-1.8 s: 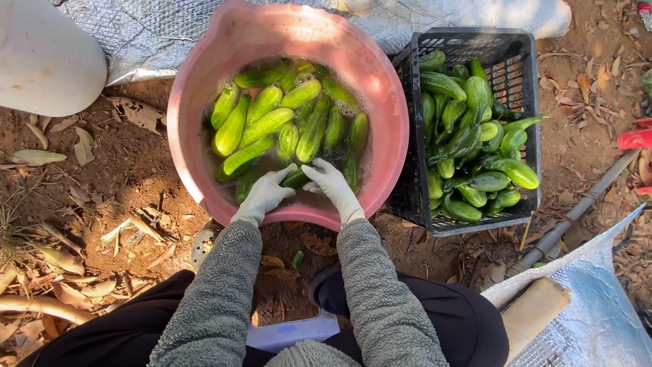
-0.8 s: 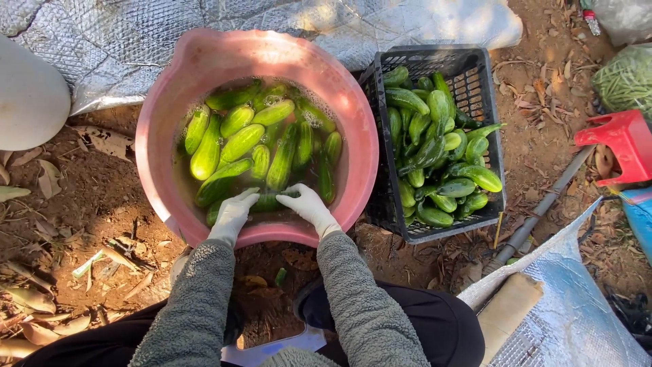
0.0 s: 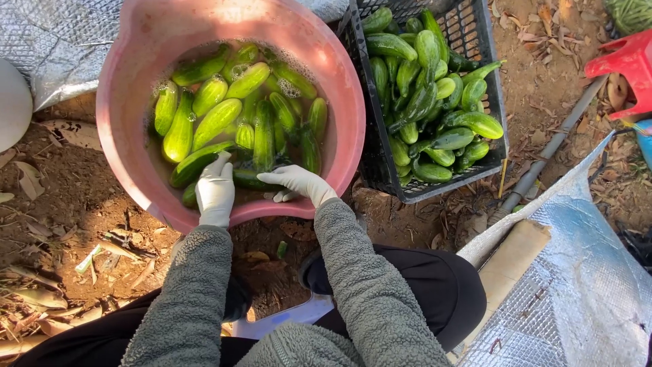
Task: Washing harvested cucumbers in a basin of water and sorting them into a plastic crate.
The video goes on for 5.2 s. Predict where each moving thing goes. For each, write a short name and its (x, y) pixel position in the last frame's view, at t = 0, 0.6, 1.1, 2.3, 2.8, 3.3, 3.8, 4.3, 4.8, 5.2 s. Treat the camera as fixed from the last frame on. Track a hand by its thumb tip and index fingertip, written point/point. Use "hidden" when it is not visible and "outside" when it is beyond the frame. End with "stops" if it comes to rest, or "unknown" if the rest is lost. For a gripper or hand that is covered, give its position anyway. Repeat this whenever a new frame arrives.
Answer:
dark green cucumber: (253, 179) (399, 60) (467, 73) (457, 65) stops
small dark green cucumber: hidden hidden hidden hidden (244, 180) (262, 170) (256, 166) stops
left hand: (229, 165)/(228, 156) (213, 168)/(179, 164) (229, 174)/(229, 173) (233, 184)/(230, 163) (225, 165)/(225, 160) (259, 179)/(252, 177) (259, 183)/(250, 172) (256, 182)/(247, 177) (244, 160)/(243, 157) (246, 157)/(250, 157)
right hand: (256, 176)/(265, 180) (411, 89)/(403, 86) (471, 72)/(470, 84) (266, 170)/(270, 155) (265, 186)/(259, 179) (267, 178)/(275, 169) (256, 170)/(250, 155) (265, 185)/(267, 169) (245, 182)/(258, 158) (247, 162)/(255, 160)

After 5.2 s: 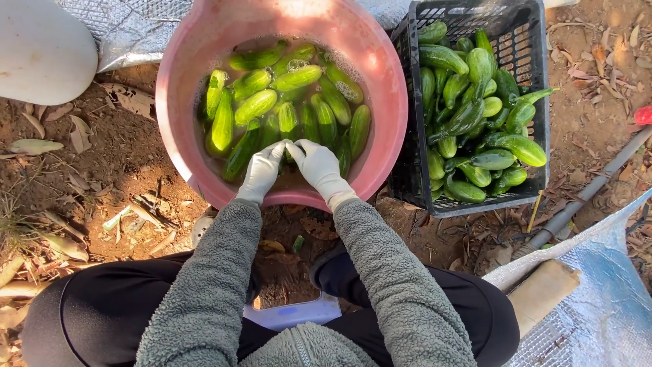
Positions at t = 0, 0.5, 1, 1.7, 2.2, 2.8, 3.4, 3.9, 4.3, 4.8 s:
left hand: (285, 141)/(287, 143) (289, 175)/(278, 163) (281, 141)/(278, 143) (284, 162)/(276, 163) (288, 173)/(282, 152) (290, 158)/(278, 154) (286, 151)/(278, 146) (285, 144)/(278, 136) (287, 164)/(277, 141) (279, 147)/(279, 139)
right hand: (285, 146)/(292, 146) (288, 174)/(291, 155) (281, 161)/(295, 146) (289, 166)/(298, 160) (295, 162)/(299, 148) (291, 157)/(305, 160) (292, 159)/(298, 150) (283, 142)/(294, 142) (294, 163)/(298, 146) (289, 146)/(300, 144)

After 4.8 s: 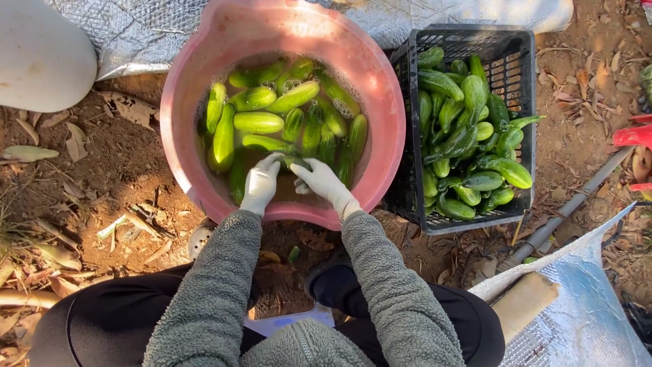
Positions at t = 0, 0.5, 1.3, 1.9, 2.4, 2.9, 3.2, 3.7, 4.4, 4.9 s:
small dark green cucumber: (292, 163) (288, 165) (294, 180) (289, 177) (296, 164) (523, 81) (499, 103) hidden hidden hidden
plump green cucumber: hidden hidden hidden hidden hidden hidden hidden hidden (308, 171) (292, 170)
left hand: (279, 164)/(279, 154) (294, 153)/(286, 149) (293, 190)/(285, 172) (280, 185)/(280, 164) (274, 161)/(273, 153) (260, 170)/(244, 159) (259, 171)/(246, 164) (273, 177)/(258, 174) (257, 162)/(248, 159) (296, 190)/(276, 151)
right hand: (291, 166)/(301, 162) (298, 145)/(292, 155) (294, 188)/(299, 173) (293, 184)/(294, 165) (307, 167)/(312, 159) (522, 89)/(514, 99) (511, 107)/(508, 124) (452, 96)/(480, 79) (307, 188)/(305, 173) (299, 145)/(316, 161)

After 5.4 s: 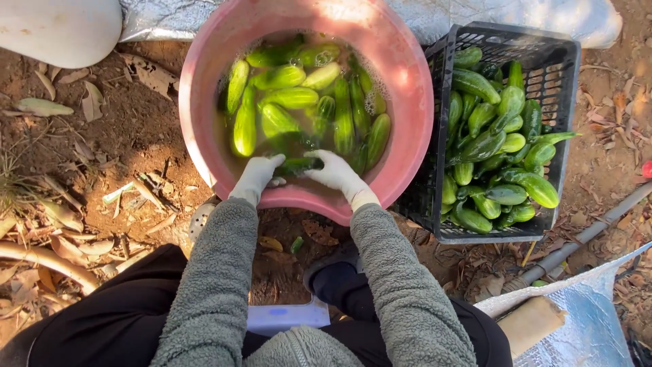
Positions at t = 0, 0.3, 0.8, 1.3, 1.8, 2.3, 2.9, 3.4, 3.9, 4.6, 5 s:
plump green cucumber: (297, 165) (295, 162) (295, 174) (297, 154) (327, 126) (309, 129) (302, 145) (296, 155) (321, 114) (328, 95) (327, 116)
left hand: (295, 162)/(283, 169) (289, 150)/(281, 151) (282, 160)/(276, 163) (292, 151)/(290, 151) (307, 99)/(322, 88) (319, 158)/(304, 144) (307, 152)/(299, 129) (313, 162)/(295, 148) (316, 153)/(305, 125) (303, 98)/(306, 82) (340, 145)/(324, 139)
right hand: (303, 175)/(306, 156) (312, 152)/(310, 159) (307, 167)/(311, 175) (309, 148)/(307, 138) (318, 154)/(337, 142) (330, 142)/(313, 109) (301, 161)/(306, 139) (315, 163)/(308, 149) (354, 109)/(327, 80) (326, 115)/(325, 97) (338, 125)/(332, 94)

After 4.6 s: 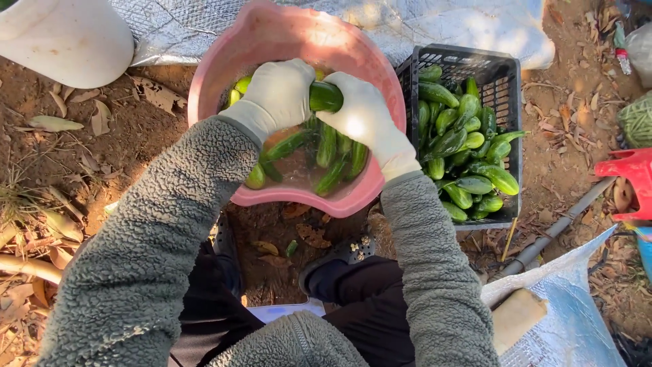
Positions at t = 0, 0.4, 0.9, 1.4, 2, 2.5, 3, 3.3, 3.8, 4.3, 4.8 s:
plump green cucumber: (321, 96) (320, 114) (314, 145) (295, 166) (332, 91) (323, 95) (314, 121) (318, 138) (311, 151) (295, 175) (305, 144)
left hand: (301, 100)/(303, 88) (333, 134)/(319, 133) (303, 146)/(299, 142) (285, 168)/(285, 169) (308, 74)/(318, 73) (319, 120)/(305, 103) (332, 125)/(319, 139) (323, 161)/(309, 148) (314, 166)/(302, 144) (292, 177)/(285, 169) (308, 151)/(298, 137)
right hand: (321, 109)/(320, 95) (330, 123)/(324, 98) (315, 156)/(316, 135) (303, 178)/(303, 167) (331, 114)/(344, 110) (346, 101)/(334, 82) (322, 114)/(324, 105) (324, 151)/(325, 145) (313, 163)/(310, 143) (301, 184)/(302, 172) (324, 150)/(311, 141)

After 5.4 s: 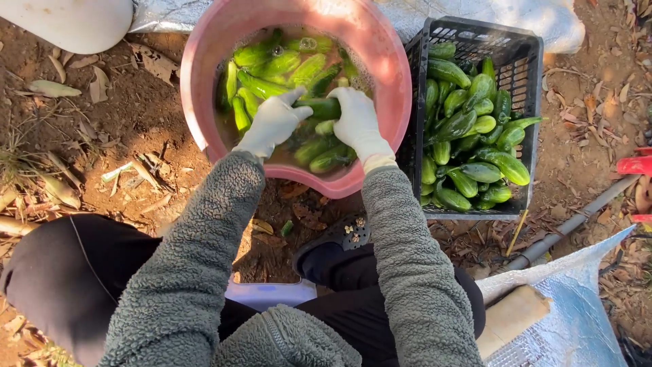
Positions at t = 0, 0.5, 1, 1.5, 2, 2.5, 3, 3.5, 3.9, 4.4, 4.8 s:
plump green cucumber: (319, 108) (296, 139) (297, 134) (324, 64) (309, 81) (291, 122) (286, 122) (290, 67) (293, 71) (291, 110) (286, 130)
left hand: (311, 111)/(304, 91) (294, 146)/(287, 133) (293, 142)/(287, 136) (320, 72)/(314, 57) (298, 80)/(298, 63) (278, 128)/(283, 109) (274, 127)/(273, 114) (280, 63)/(283, 40) (273, 55)/(283, 38) (280, 113)/(281, 99) (277, 137)/(275, 122)
right hand: (334, 121)/(328, 99) (316, 144)/(305, 136) (312, 139)/(306, 128) (328, 56)/(338, 69) (327, 98)/(328, 82) (302, 131)/(304, 114) (297, 130)/(300, 115) (283, 80)/(305, 74) (315, 52)/(313, 65) (300, 114)/(302, 103) (290, 132)/(298, 127)

